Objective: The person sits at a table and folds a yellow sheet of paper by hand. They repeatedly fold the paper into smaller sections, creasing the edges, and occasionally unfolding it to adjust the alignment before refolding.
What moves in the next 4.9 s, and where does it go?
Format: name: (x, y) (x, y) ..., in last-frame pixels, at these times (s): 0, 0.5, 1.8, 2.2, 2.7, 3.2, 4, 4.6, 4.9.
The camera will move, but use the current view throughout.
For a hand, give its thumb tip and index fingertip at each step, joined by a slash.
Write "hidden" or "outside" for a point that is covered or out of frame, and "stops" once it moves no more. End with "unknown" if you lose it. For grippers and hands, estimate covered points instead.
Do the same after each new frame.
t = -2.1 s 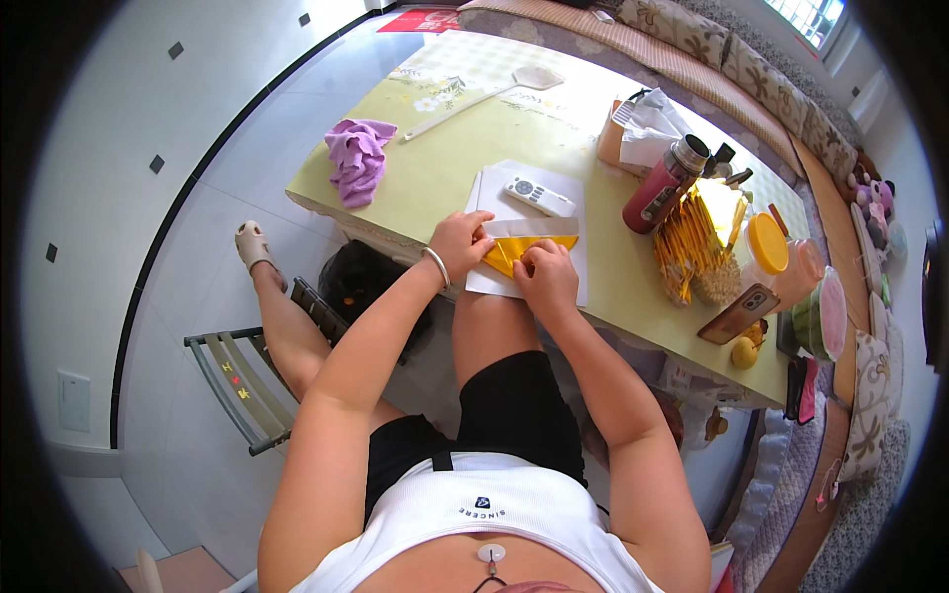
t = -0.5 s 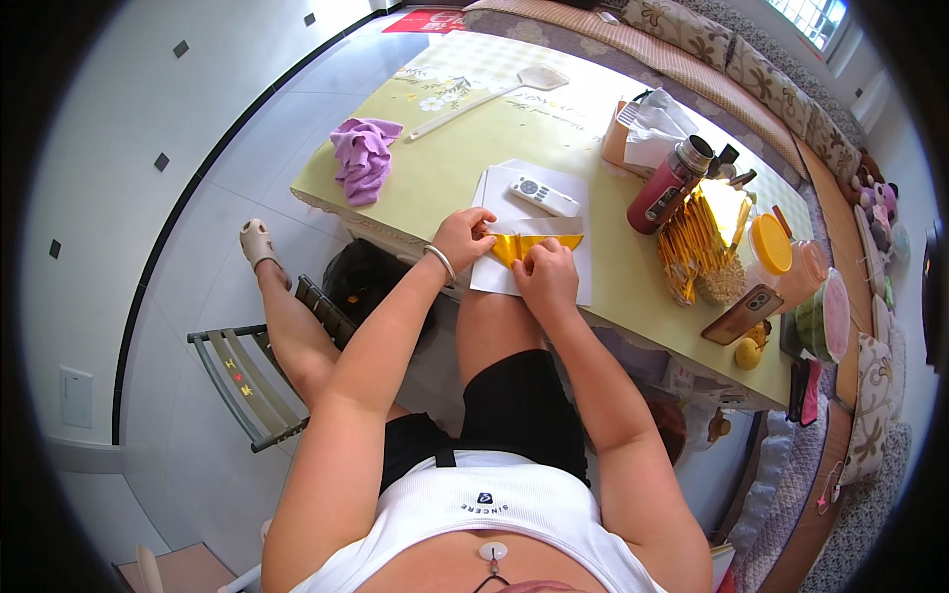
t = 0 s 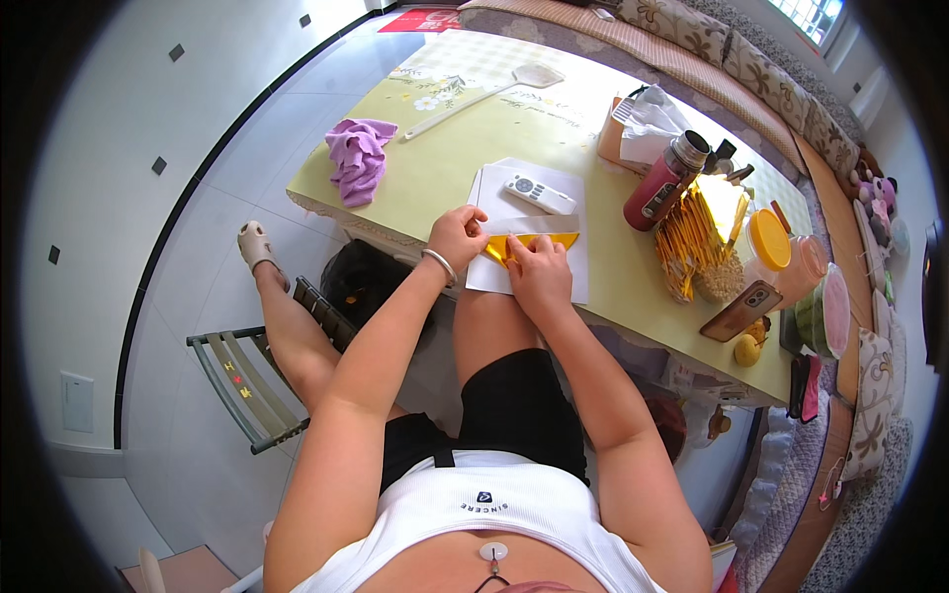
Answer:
gold foil paper sheet: (522, 239) (522, 238) (521, 294) (515, 275) (499, 297) (550, 307) (724, 199) stops
white remote control: (540, 194) (540, 194) (540, 194) (540, 194) (540, 194) (540, 194) (540, 194) (530, 182) (527, 170)
left hand: (485, 238)/(484, 223) (482, 245)/(476, 242) (472, 285)/(480, 271) (461, 280)/(459, 276) (447, 301)/(442, 284) (491, 315)/(487, 301) (474, 288)/(486, 273) (472, 281)/(484, 273) (477, 277)/(481, 272)
right hand: (513, 263)/(512, 238) (512, 262)/(513, 239) (565, 298)/(562, 275) (562, 287)/(569, 282) (564, 303)/(561, 292) (612, 302)/(609, 300) (723, 155)/(730, 133) (541, 197)/(533, 172) (536, 178)/(537, 157)

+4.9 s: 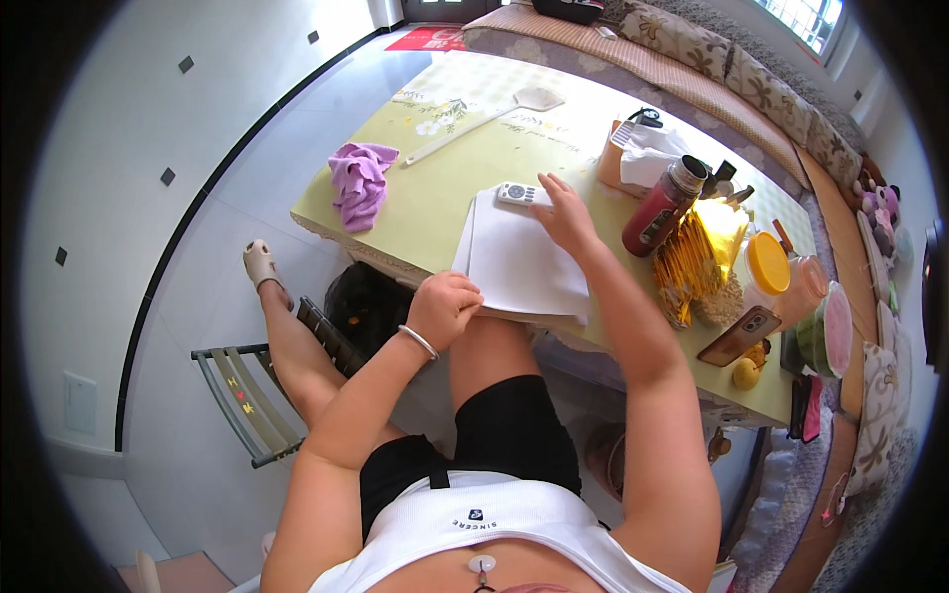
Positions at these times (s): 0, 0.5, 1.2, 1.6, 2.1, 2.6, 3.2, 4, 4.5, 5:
gold foil paper sheet: (525, 267) (526, 242) (528, 251) (533, 252) (530, 253) (527, 252) (527, 254) (534, 268) (534, 272) (542, 274)
left hand: (477, 303)/(481, 299) (483, 231)/(479, 227) (490, 249)/(470, 217) (502, 253)/(507, 243) (510, 286)/(502, 240) (481, 248)/(475, 224) (480, 236)/(476, 241) (489, 267)/(477, 267) (496, 269)/(522, 249) (501, 280)/(532, 269)
right hand: (538, 203)/(540, 182) (575, 257)/(579, 266) (574, 262)/(585, 271) (574, 264)/(585, 263) (536, 309)/(551, 261) (567, 253)/(576, 235) (582, 243)/(582, 249) (583, 263)/(585, 272) (584, 270)/(589, 272) (573, 273)/(585, 259)

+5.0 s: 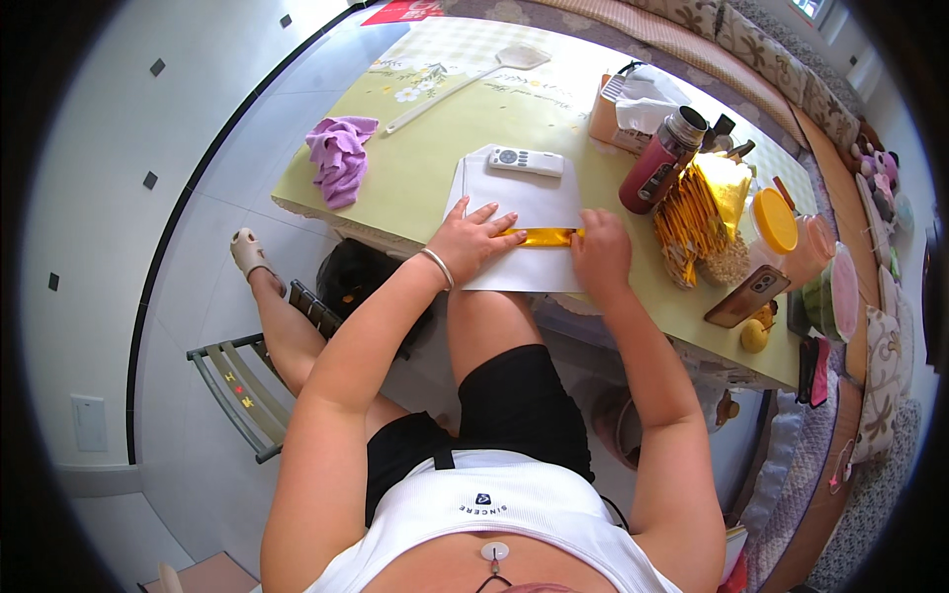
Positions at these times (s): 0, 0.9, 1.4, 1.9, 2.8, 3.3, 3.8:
gold foil paper sheet: (534, 237) (545, 217) (512, 246) (524, 240) (536, 233) stops
left hand: (491, 246)/(523, 233) (524, 230)/(518, 225) (467, 214)/(498, 213) (492, 297)/(494, 282) (518, 243)/(518, 214) (538, 285)/(532, 229) (515, 290)/(517, 233)
right hand: (567, 235)/(578, 219) (568, 225)/(564, 212) (572, 244)/(570, 209) (552, 295)/(549, 281) (567, 228)/(576, 231) (570, 229)/(579, 227) (557, 280)/(563, 243)

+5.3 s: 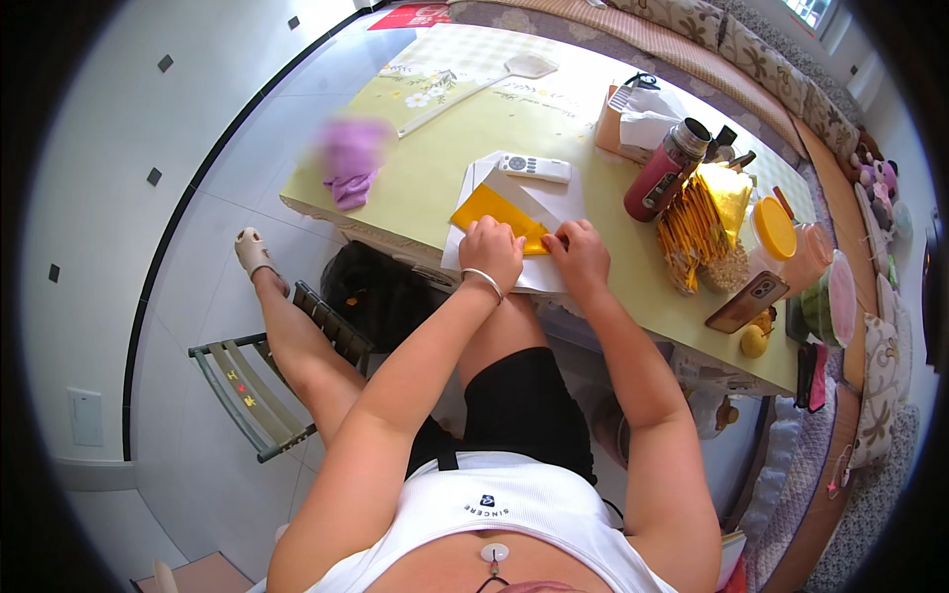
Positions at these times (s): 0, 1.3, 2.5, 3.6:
gold foil paper sheet: (504, 211) (519, 244) (519, 244) (526, 249)
left hand: (520, 241)/(508, 247) (478, 260)/(487, 252) (496, 239)/(482, 237) (501, 243)/(495, 218)
right hand: (548, 239)/(559, 239) (551, 273)/(546, 264) (516, 261)/(521, 246) (555, 239)/(560, 197)

